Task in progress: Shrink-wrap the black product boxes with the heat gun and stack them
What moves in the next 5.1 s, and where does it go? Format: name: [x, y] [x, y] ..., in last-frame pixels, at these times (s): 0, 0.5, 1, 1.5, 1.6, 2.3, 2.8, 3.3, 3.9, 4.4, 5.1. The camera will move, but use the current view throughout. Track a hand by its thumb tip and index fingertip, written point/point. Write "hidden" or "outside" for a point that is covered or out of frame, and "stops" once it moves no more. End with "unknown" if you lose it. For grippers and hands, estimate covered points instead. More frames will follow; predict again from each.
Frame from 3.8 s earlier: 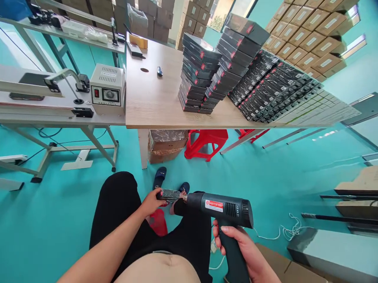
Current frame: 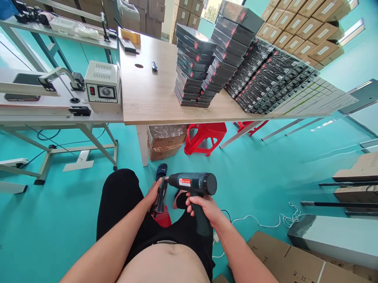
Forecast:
black product box in shrink film: hidden [157, 186] [158, 190] [154, 183] [157, 183] [162, 194] [159, 190] [161, 193] stops
dark heat gun with red label: [194, 185] [199, 191] [195, 179] [200, 205] [206, 198] [208, 188] [192, 196] [196, 178] [204, 179] [203, 190] [200, 177]
right hand: [192, 198]/[188, 196] [200, 205]/[194, 202] [192, 197]/[188, 194] [204, 222]/[196, 216] [208, 214]/[201, 210] [209, 196]/[201, 194] [195, 215]/[188, 210] [193, 196]/[188, 192] [202, 195]/[196, 192] [203, 207]/[197, 203] [199, 195]/[193, 192]

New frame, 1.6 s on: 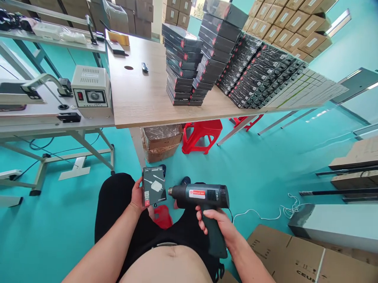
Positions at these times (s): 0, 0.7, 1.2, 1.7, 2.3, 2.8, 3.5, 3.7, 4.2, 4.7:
black product box in shrink film: [154, 186] [160, 196] [157, 192] [160, 196] [158, 193] [159, 193] [159, 195] [157, 191] [159, 197] [159, 195]
dark heat gun with red label: [204, 197] [205, 186] [189, 196] [192, 178] [200, 178] [200, 189] [196, 177] [181, 200] [187, 180] [191, 172]
left hand: [145, 179]/[157, 178] [157, 183]/[165, 190] [155, 182]/[163, 188] [154, 182]/[162, 188] [153, 181]/[161, 187] [153, 181]/[161, 186] [155, 182]/[164, 187] stops
right hand: [206, 213]/[199, 210] [206, 194]/[198, 193] [192, 214]/[186, 210] [190, 196]/[185, 192] [198, 194]/[193, 191] [200, 206]/[194, 203] [195, 194]/[190, 192] [187, 218]/[184, 217] [186, 205]/[181, 200] [191, 189]/[186, 186]

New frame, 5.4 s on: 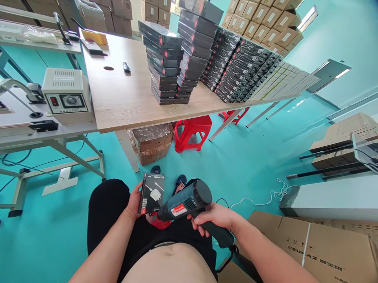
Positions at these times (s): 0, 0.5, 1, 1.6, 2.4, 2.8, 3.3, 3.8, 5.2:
black product box in shrink film: [152, 194] [151, 188] [147, 186] [148, 186] [149, 185] [147, 185] [148, 187] [145, 186] hidden
dark heat gun with red label: [189, 202] [201, 184] [189, 191] [188, 191] [189, 192] [197, 185] [198, 187] [203, 196] [197, 185]
left hand: [146, 184]/[153, 186] [142, 180]/[151, 182] [143, 181]/[148, 184] [141, 181]/[146, 184] [140, 181]/[146, 183] [138, 181]/[147, 182] [140, 183]/[147, 182] [143, 190]/[144, 184] unknown
right hand: [196, 218]/[189, 215] [203, 204]/[195, 201] [190, 208]/[185, 204] [189, 207]/[183, 202] [185, 211]/[180, 208] [196, 200]/[190, 196] [198, 201]/[192, 199] [204, 213]/[196, 210] [197, 199]/[190, 195]

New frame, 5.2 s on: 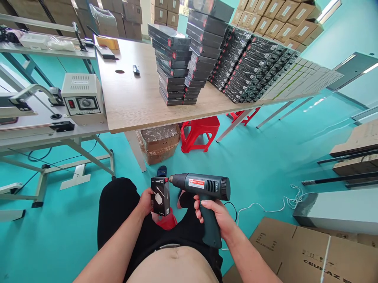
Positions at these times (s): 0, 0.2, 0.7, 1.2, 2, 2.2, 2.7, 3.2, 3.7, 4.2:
black product box in shrink film: hidden [160, 197] [160, 196] [159, 195] [153, 189] [153, 189] [152, 187] [155, 191] [157, 194] [153, 196]
dark heat gun with red label: [204, 187] [200, 187] [200, 178] [197, 180] [201, 201] [199, 203] [189, 194] [203, 182] [200, 180] [183, 188]
right hand: [203, 202]/[196, 198] [200, 202]/[194, 198] [199, 195]/[193, 193] [197, 200]/[191, 197] [202, 222]/[196, 218] [202, 221]/[195, 217] [196, 215]/[188, 210] [206, 194]/[199, 193] [202, 191]/[195, 190] [187, 210]/[181, 206]

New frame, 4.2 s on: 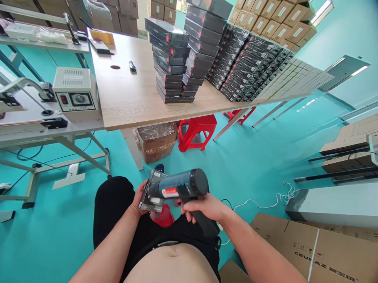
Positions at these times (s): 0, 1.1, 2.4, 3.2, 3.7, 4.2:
black product box in shrink film: [151, 194] [156, 191] [148, 186] [153, 186] stops
dark heat gun with red label: [182, 186] [198, 168] [189, 189] [194, 183] [201, 191] [198, 190]
right hand: [186, 208]/[180, 204] [195, 182]/[192, 181] [193, 208]/[187, 203] [192, 200]/[187, 197] [202, 206]/[196, 203] [199, 206]/[193, 202]

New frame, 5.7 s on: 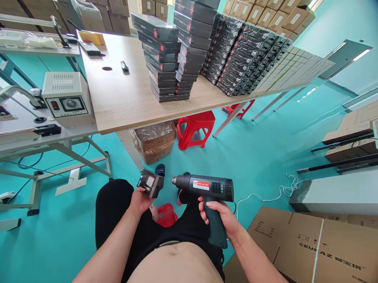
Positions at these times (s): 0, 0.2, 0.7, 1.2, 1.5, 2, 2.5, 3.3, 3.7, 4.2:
black product box in shrink film: [150, 183] [150, 184] [151, 185] [151, 184] [152, 185] [152, 184] [152, 184] [151, 184] [150, 184] [156, 192]
dark heat gun with red label: [207, 188] [204, 189] [198, 185] [205, 186] [194, 183] [199, 179] [192, 183] [202, 187] [205, 192] [200, 179]
left hand: [146, 190]/[149, 181] [146, 190]/[149, 182] [147, 191]/[150, 184] [147, 190]/[149, 182] [147, 191]/[148, 183] [146, 190]/[148, 183] [146, 190]/[149, 182] [146, 190]/[148, 183] [147, 191]/[150, 184] [151, 192]/[153, 190]
right hand: [206, 203]/[199, 199] [205, 204]/[197, 201] [197, 201]/[190, 198] [203, 199]/[197, 198] [191, 200]/[186, 197] [194, 194]/[191, 191] [188, 199]/[184, 196] [202, 201]/[197, 199] [207, 208]/[199, 206] [202, 196]/[194, 193]

